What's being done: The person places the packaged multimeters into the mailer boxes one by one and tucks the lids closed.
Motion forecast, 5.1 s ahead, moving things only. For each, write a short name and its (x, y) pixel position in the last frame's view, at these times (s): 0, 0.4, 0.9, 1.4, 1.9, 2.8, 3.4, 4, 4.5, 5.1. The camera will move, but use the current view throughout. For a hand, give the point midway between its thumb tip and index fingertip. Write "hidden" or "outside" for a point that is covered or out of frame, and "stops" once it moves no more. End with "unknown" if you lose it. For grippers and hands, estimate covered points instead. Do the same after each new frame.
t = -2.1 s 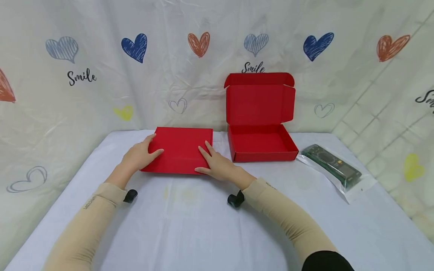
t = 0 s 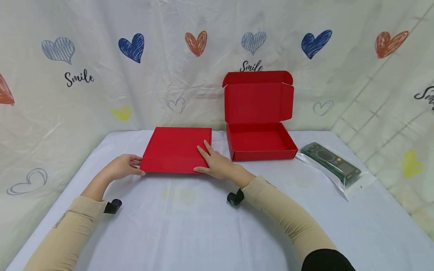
left hand: (148, 167) (149, 168) (149, 165) (150, 163) (159, 152) (169, 153) (169, 155) (169, 154) stops

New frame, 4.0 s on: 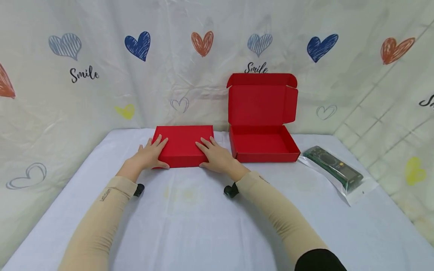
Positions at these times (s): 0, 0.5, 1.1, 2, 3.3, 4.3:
left hand: (172, 153) (169, 153) (169, 152) (169, 152) (173, 147) (200, 125)
right hand: (204, 156) (206, 155) (206, 154) (206, 155) (211, 160) (256, 133)

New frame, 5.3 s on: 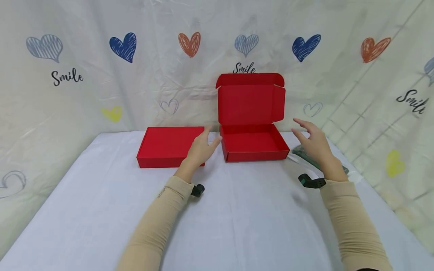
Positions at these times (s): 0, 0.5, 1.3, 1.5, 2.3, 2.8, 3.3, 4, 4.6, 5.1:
multimeter in plastic pouch: (321, 164) (321, 164) (322, 163) (322, 163) (323, 162) (323, 163) (326, 160) (323, 147) (305, 138) (291, 135)
left hand: (223, 132) (237, 138) (237, 142) (237, 144) stops
right hand: (299, 124) (308, 135) (313, 148) (312, 152) (311, 152) (310, 152) (316, 147) (312, 137) (296, 132) (283, 133)

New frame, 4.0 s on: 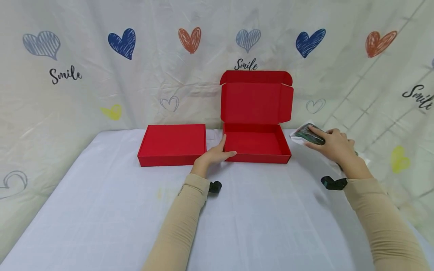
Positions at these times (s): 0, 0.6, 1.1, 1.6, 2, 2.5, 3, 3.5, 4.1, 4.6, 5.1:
multimeter in plastic pouch: (327, 145) (309, 136) (294, 133) (279, 131) (269, 130) (261, 133) (256, 136) (253, 138) (253, 140) stops
right hand: (315, 134) (299, 130) (285, 130) (271, 130) (262, 130) (253, 135) (247, 140) (243, 142) stops

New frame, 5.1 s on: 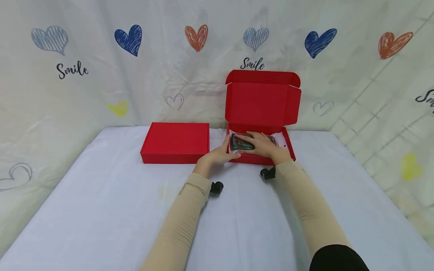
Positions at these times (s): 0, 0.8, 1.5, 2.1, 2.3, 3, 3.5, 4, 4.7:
left hand: (240, 145) (239, 147) (234, 136) (228, 117) (228, 116) (231, 112) (230, 114) (234, 111) (236, 111)
right hand: (247, 145) (245, 147) (266, 137) (303, 119) (310, 120) (305, 118) (302, 121) (303, 125) (309, 112)

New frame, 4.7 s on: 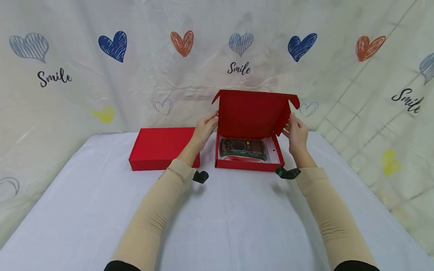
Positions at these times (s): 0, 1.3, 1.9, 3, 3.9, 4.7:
red cardboard mailer box: (251, 135) (250, 141) (248, 140) (247, 143) (247, 146) (246, 148)
left hand: (224, 114) (225, 128) (221, 128) (215, 122) (225, 132) (226, 144)
right hand: (295, 113) (292, 123) (289, 126) (296, 123) (285, 137) (283, 150)

